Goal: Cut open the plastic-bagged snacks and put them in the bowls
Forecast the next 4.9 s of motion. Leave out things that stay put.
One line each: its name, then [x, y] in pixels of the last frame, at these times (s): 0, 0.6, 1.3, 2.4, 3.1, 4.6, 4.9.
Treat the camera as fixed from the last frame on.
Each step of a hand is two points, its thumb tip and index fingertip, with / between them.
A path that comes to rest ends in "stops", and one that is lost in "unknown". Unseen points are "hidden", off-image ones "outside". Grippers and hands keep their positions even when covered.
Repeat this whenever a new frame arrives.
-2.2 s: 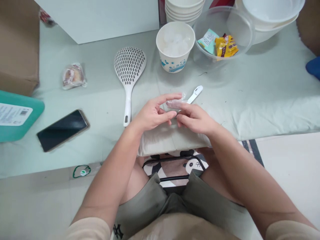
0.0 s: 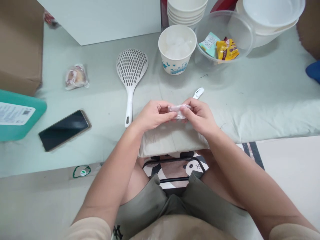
clear plastic wrap: [178, 110] [180, 106] [172, 60] [176, 43] [177, 48] hidden hidden
white slotted skimmer spoon: [131, 78] [131, 78] [131, 78] [131, 78] [131, 78] [96, 76] [33, 65]
left hand: [181, 115]/[177, 115] [185, 114]/[181, 113] [170, 68]/[167, 75] [164, 47]/[170, 41] [168, 25]/[170, 29] [121, 113]/[114, 101] [100, 108]/[84, 97]
right hand: [175, 107]/[180, 112] [177, 107]/[182, 113] [192, 97]/[190, 98] [191, 99]/[190, 101] [192, 99]/[192, 99] [121, 124]/[125, 122] [88, 125]/[95, 124]

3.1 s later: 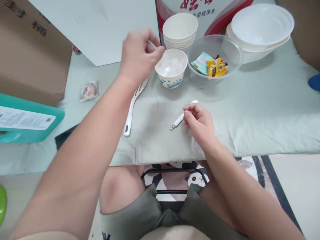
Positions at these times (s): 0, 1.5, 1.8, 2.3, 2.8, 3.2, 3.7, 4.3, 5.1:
white slotted skimmer spoon: [138, 95] [111, 92] [77, 84] [51, 76] [43, 62] [64, 56] [65, 59] [83, 84] [127, 97]
bagged red and dark snacks: [77, 49] [77, 49] [77, 49] [77, 49] [77, 49] [78, 50] [75, 54] [79, 79] [88, 88]
left hand: [160, 53]/[161, 56] [121, 123]/[115, 113] [103, 119]/[91, 111] [58, 106]/[69, 102] [51, 105]/[62, 96] [54, 108]/[66, 98] [54, 110]/[64, 100] [53, 110]/[63, 99] [69, 105]/[78, 110]
right hand: [183, 112]/[183, 112] [119, 133]/[123, 131] [92, 133]/[99, 132] [70, 118]/[78, 117] [69, 92]/[67, 93] [74, 73]/[66, 73] [74, 72]/[63, 75] [88, 104]/[82, 110] [106, 128]/[123, 133]

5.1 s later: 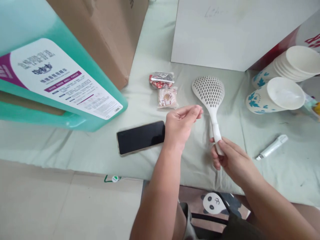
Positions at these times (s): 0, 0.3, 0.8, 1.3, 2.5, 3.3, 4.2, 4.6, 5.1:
white utility knife: [273, 147] [273, 147] [273, 147] [273, 147] [272, 145] [282, 151] [271, 155] [266, 156] [282, 138]
pink snack packet with barcode: [167, 97] [167, 97] [171, 101] [258, 172] [264, 139] [266, 141] [257, 127] [237, 115] [247, 127]
clear plastic wrap: [167, 97] [167, 97] [171, 101] [258, 173] [265, 137] [269, 139] [258, 125] [238, 113] [248, 124]
left hand: [206, 104]/[201, 111] [174, 102]/[184, 103] [154, 106]/[163, 100] [194, 110]/[201, 121] [270, 128]/[267, 128] [276, 132]/[273, 136] [261, 113]/[265, 119] [235, 104]/[249, 102] [249, 115]/[258, 119]
right hand: [216, 139]/[211, 144] [221, 135]/[219, 130] [170, 110]/[170, 98] [269, 176]/[251, 162] [279, 149]/[271, 145] [284, 159]/[271, 158] [269, 162]/[257, 170] [265, 165]/[253, 173] [282, 146]/[278, 142]

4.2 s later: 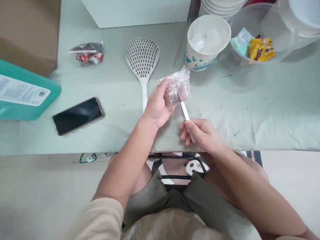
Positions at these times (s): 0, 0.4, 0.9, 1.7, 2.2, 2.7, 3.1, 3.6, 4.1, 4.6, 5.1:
white utility knife: [185, 115] [182, 116] [216, 97] [225, 104] stops
pink snack packet with barcode: [177, 89] [158, 79] [170, 90] [182, 98] [168, 96] [188, 112] [189, 113] [187, 118] [185, 114] [179, 107] [190, 102]
clear plastic wrap: [177, 87] [158, 76] [170, 88] [184, 99] [171, 103] [186, 122] [186, 125] [185, 121] [187, 116] [183, 107] [195, 104]
left hand: [167, 72]/[179, 78] [140, 67]/[158, 62] [161, 76]/[171, 80] [180, 84]/[182, 89] [167, 87]/[171, 83] [193, 119]/[196, 105] [193, 120]/[194, 108] [192, 116]/[194, 109] [192, 112]/[194, 104] [179, 100]/[183, 96] [191, 104]/[192, 92]
right hand: [181, 121]/[180, 132] [180, 125]/[177, 136] [217, 105]/[218, 102] [193, 117]/[190, 119] [192, 121]/[190, 121] [193, 114]/[194, 118] [193, 114]/[193, 119] [223, 93]/[222, 102] [205, 107]/[207, 107] [217, 99]/[218, 103] [198, 110]/[206, 104]

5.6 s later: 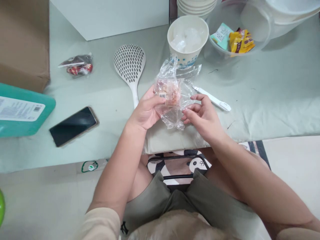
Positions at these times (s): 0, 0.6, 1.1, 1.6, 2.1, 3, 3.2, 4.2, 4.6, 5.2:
pink snack packet with barcode: [169, 93] [169, 89] [164, 88] [173, 95] [178, 98] [179, 102] [179, 102] [179, 102] [179, 102] [176, 103]
clear plastic wrap: [174, 97] [172, 91] [171, 90] [176, 100] [179, 103] [177, 104] [176, 107] [175, 116] [168, 112] [168, 119]
left hand: [169, 100]/[169, 84] [172, 97]/[168, 81] [165, 96]/[164, 81] [175, 99]/[169, 83] [181, 103]/[183, 106] [158, 114]/[161, 115] [152, 118]/[157, 121] [170, 109]/[173, 98] [152, 102]/[149, 91] [164, 103]/[168, 94]
right hand: [181, 110]/[191, 100] [181, 113]/[190, 100] [193, 105]/[196, 96] [192, 113]/[195, 100] [189, 115]/[191, 102] [196, 117]/[196, 103] [198, 117]/[197, 104] [195, 113]/[185, 105] [195, 113]/[187, 104] [173, 111]/[178, 94]

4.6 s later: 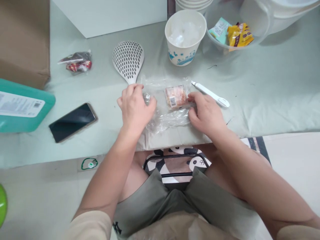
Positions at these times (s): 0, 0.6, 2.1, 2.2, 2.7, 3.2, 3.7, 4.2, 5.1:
pink snack packet with barcode: [177, 97] [173, 97] [217, 79] [231, 56] [230, 15] stops
clear plastic wrap: [166, 109] [166, 115] [177, 106] [177, 106] [177, 106] [173, 106] [172, 111] [171, 118] [174, 107]
left hand: [150, 98]/[147, 87] [161, 99]/[165, 89] [162, 100]/[170, 92] [162, 101]/[170, 92] [166, 96]/[176, 89] [168, 96]/[171, 90] [159, 94]/[159, 88] [167, 99]/[167, 100] [155, 88]/[154, 82]
right hand: [193, 109]/[186, 100] [170, 107]/[175, 89] [211, 88]/[224, 68] [222, 70]/[233, 49] [225, 41]/[229, 26] [186, 104]/[183, 96] [194, 103]/[187, 90] [188, 108]/[178, 104] [197, 88]/[206, 88]

